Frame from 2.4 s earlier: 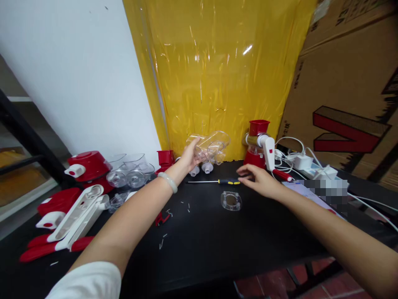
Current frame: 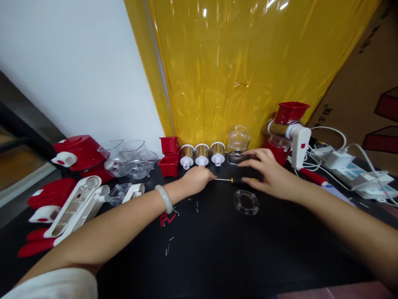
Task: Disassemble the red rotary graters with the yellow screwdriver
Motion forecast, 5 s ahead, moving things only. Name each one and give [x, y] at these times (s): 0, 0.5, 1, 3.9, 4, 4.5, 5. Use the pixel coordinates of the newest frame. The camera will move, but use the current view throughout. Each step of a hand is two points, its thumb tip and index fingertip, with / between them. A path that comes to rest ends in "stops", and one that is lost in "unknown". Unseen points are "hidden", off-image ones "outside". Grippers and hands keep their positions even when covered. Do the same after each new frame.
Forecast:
clear plastic ring plate: [246, 202] [246, 204] [240, 210] hidden hidden hidden hidden
red food pusher: [290, 113] [290, 113] [290, 113] [315, 97] [286, 128] [236, 158] [160, 105]
red grater base: [277, 154] [277, 154] [277, 154] [273, 197] [257, 229] [224, 253] [224, 253]
clear plastic grater housing: [282, 131] [282, 131] [282, 131] [296, 143] [272, 174] [230, 189] [230, 189]
steel grater drum: [280, 130] [280, 130] [280, 130] [295, 137] [273, 167] [228, 190] [228, 190]
white crank with red grip: [299, 156] [299, 156] [299, 156] [348, 208] [327, 233] [280, 257] [280, 257]
white plastic locking nut: [271, 127] [271, 127] [271, 127] [264, 130] [244, 154] [210, 175] [210, 175]
left hand: [214, 181]/[218, 182] [174, 181]/[183, 177] [44, 244]/[66, 228] [73, 247]/[90, 223] [89, 253]/[108, 226] [127, 248]/[149, 215] unknown
right hand: [245, 175]/[239, 164] [251, 212]/[242, 198] [251, 220]/[245, 221] [304, 104]/[319, 79] [279, 137]/[283, 108] [230, 172]/[227, 144] [170, 105]/[145, 28]

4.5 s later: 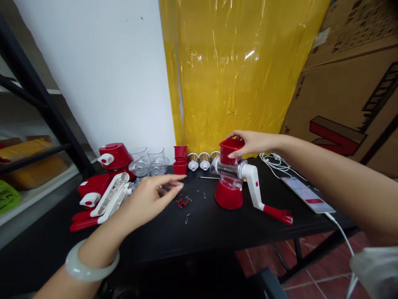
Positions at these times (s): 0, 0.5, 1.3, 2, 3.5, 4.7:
red food pusher: [231, 150] [208, 121] [181, 156] [181, 151] stops
steel grater drum: [229, 169] [229, 169] [229, 169] [229, 169] [230, 174] [264, 131]
white crank with red grip: [257, 199] [257, 199] [257, 199] [257, 199] hidden [172, 191]
white plastic locking nut: [215, 166] [215, 166] [215, 166] [215, 166] [206, 173] hidden
left hand: [183, 186]/[186, 179] [206, 132]/[205, 109] [188, 159]/[175, 152] [226, 174]/[219, 170] [201, 162]/[197, 164] [181, 159]/[195, 171]
right hand: [229, 157]/[226, 144] [209, 121]/[202, 98] [236, 162]/[226, 142] [233, 158]/[221, 141] [239, 180]/[236, 174] [269, 121]/[272, 120]

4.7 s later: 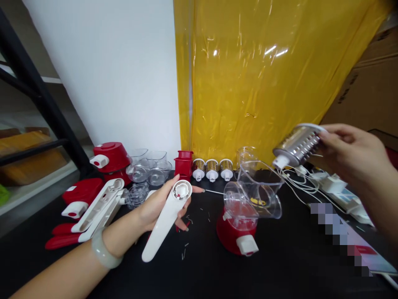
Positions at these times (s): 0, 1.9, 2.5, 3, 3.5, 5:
red grater base: [237, 231] [237, 231] [242, 231] [242, 235] [222, 220] [75, 180]
clear plastic grater housing: [252, 196] [253, 198] [251, 195] [254, 185] [290, 179] [298, 165]
steel grater drum: [299, 145] [222, 163] stops
white crank with red grip: [167, 220] hidden [202, 203] stops
right hand: [312, 134]/[315, 133] [237, 187]/[238, 168] [240, 180]/[247, 169] [272, 183]/[246, 147] [293, 172]/[284, 155] [287, 159]/[305, 128]

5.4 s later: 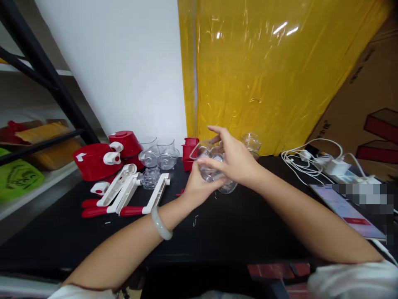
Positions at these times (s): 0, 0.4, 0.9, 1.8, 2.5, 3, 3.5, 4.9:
clear plastic grater housing: [215, 164] [182, 158] [179, 158] [169, 161] [166, 159] [165, 156] [180, 117] [259, 111]
yellow and black screwdriver: [246, 182] [245, 183] [281, 174] [245, 171] [241, 170] [241, 173] [233, 177] [235, 185]
left hand: [225, 177]/[209, 160] [167, 154]/[181, 152] [164, 156]/[176, 155] [170, 161]/[177, 162] [174, 164]/[171, 165] [171, 161]/[170, 163] [184, 128]/[171, 122] [260, 116]/[241, 106]
right hand: [199, 161]/[208, 129] [250, 185]/[254, 182] [287, 173]/[297, 166] [259, 171]/[261, 166] [265, 162]/[253, 161] [266, 157]/[251, 165] [240, 190]/[238, 189] [234, 200]/[235, 176]

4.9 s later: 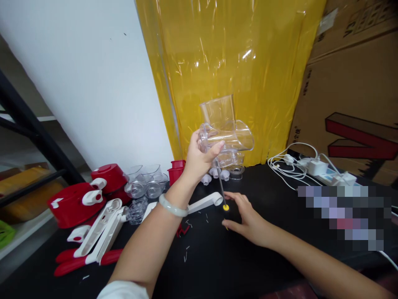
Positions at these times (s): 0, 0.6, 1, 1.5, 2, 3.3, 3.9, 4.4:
clear plastic grater housing: [225, 135] [230, 135] [228, 137] [219, 135] [217, 137] [220, 136] [221, 141] [237, 133]
left hand: [225, 142]/[211, 132] [227, 143]/[214, 132] [224, 142]/[212, 133] [210, 134]/[204, 134] [213, 140]/[201, 133] [216, 146]/[203, 130] [215, 150]/[203, 135] [235, 145]/[219, 127]
right hand: [225, 222]/[224, 195] [224, 225]/[226, 197] [223, 223]/[225, 201] [225, 222]/[222, 221] [224, 222]/[222, 222] [224, 224]/[220, 199] [223, 215]/[221, 208] [218, 208]/[220, 201]

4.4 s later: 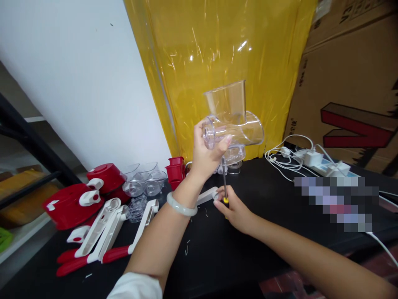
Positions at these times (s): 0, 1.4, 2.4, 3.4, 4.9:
clear plastic grater housing: [232, 126] [221, 128] [176, 162] [172, 185] [168, 178]
yellow and black screwdriver: [226, 197] [225, 199] [258, 192] [249, 205] [249, 205]
left hand: [231, 138]/[214, 121] [218, 139]/[202, 122] [173, 164]/[167, 163] [178, 192]/[159, 188] [172, 189]/[156, 183]
right hand: [216, 202]/[218, 195] [220, 217]/[222, 200] [268, 197]/[266, 195] [196, 185]/[179, 186] [197, 182]/[183, 176]

